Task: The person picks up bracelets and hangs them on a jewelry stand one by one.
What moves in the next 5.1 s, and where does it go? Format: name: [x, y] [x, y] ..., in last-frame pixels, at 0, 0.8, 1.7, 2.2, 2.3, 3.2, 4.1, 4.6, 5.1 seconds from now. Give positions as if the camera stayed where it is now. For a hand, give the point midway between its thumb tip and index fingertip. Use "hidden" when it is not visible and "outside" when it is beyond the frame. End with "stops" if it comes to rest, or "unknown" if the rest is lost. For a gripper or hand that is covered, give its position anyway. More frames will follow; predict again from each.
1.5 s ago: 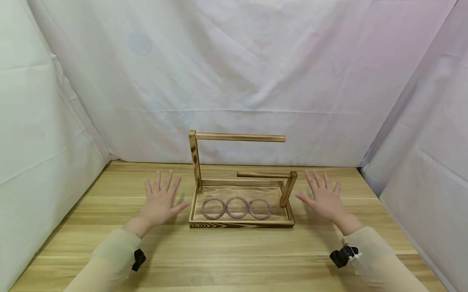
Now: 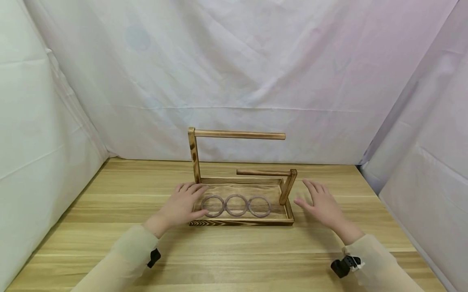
pale purple bangle bracelet: [213, 206] [213, 206] [213, 206] [215, 205] [215, 205] [216, 201] [218, 193] [218, 188] [218, 184]
left hand: [208, 201] [217, 200] [221, 202] [222, 207] [222, 206] [223, 206] [223, 194] [224, 188] [224, 183]
right hand: [302, 191] [300, 191] [295, 201] [292, 206] [291, 207] stops

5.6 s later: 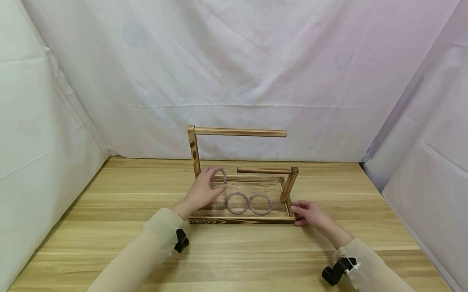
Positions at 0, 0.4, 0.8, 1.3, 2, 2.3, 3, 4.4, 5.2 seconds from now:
pale purple bangle bracelet: [219, 179] [219, 176] [221, 175] [223, 173] [228, 172] [233, 170] [240, 168] [250, 166] [259, 165]
left hand: [225, 178] [225, 175] [227, 173] [228, 172] [234, 169] [239, 168] [247, 165] [257, 165] [267, 164]

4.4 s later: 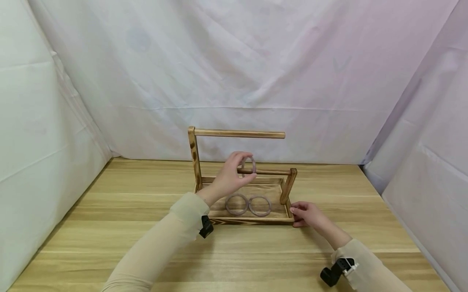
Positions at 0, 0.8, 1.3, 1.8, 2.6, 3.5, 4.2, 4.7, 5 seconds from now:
pale purple bangle bracelet: [249, 167] [258, 166] [264, 167] [270, 168] [278, 170] [278, 173] [278, 174] stops
left hand: [256, 166] [266, 165] [272, 167] [278, 168] [286, 170] [284, 173] unknown

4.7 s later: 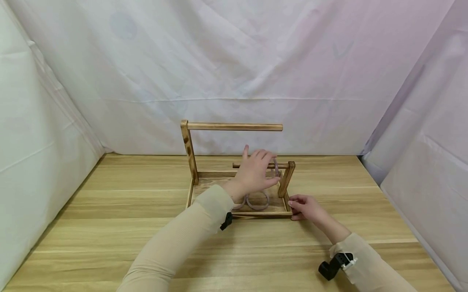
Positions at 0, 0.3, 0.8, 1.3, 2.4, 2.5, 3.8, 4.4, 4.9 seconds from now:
pale purple bangle bracelet: [235, 200] [235, 200] [235, 200] [235, 200] [235, 200] [235, 200] [235, 196] [233, 191] [232, 187]
left hand: [279, 168] [272, 161] [256, 160] [245, 164] [241, 193] [241, 194] [242, 200] [239, 195] [238, 189]

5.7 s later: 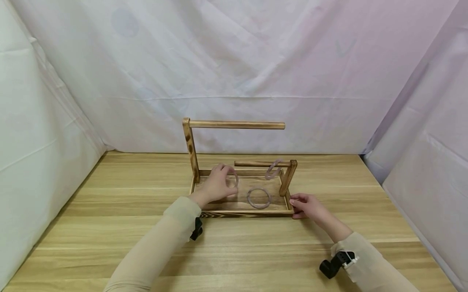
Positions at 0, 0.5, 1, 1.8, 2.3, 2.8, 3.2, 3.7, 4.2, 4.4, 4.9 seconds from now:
pale purple bangle bracelet: [230, 179] [228, 177] [226, 173] [226, 172] [226, 170] [228, 168] [230, 166] [233, 164] [237, 162] [239, 161] [243, 158]
left hand: [236, 182] [233, 177] [231, 172] [230, 170] [229, 165] [231, 163] [233, 161] [237, 158] [241, 156] [243, 155] [249, 154]

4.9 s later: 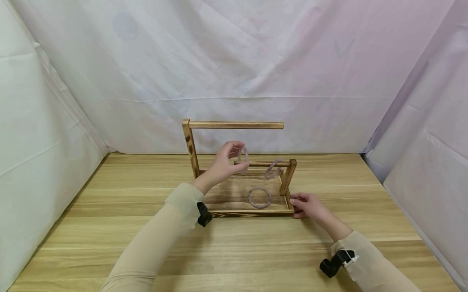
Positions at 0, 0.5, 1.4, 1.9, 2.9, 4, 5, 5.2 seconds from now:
pale purple bangle bracelet: [243, 158] [246, 157] [253, 157] [257, 159] [257, 165] [261, 169] stops
left hand: [248, 154] [251, 154] [259, 154] [263, 158] [264, 164] [260, 161] [245, 162] [243, 163]

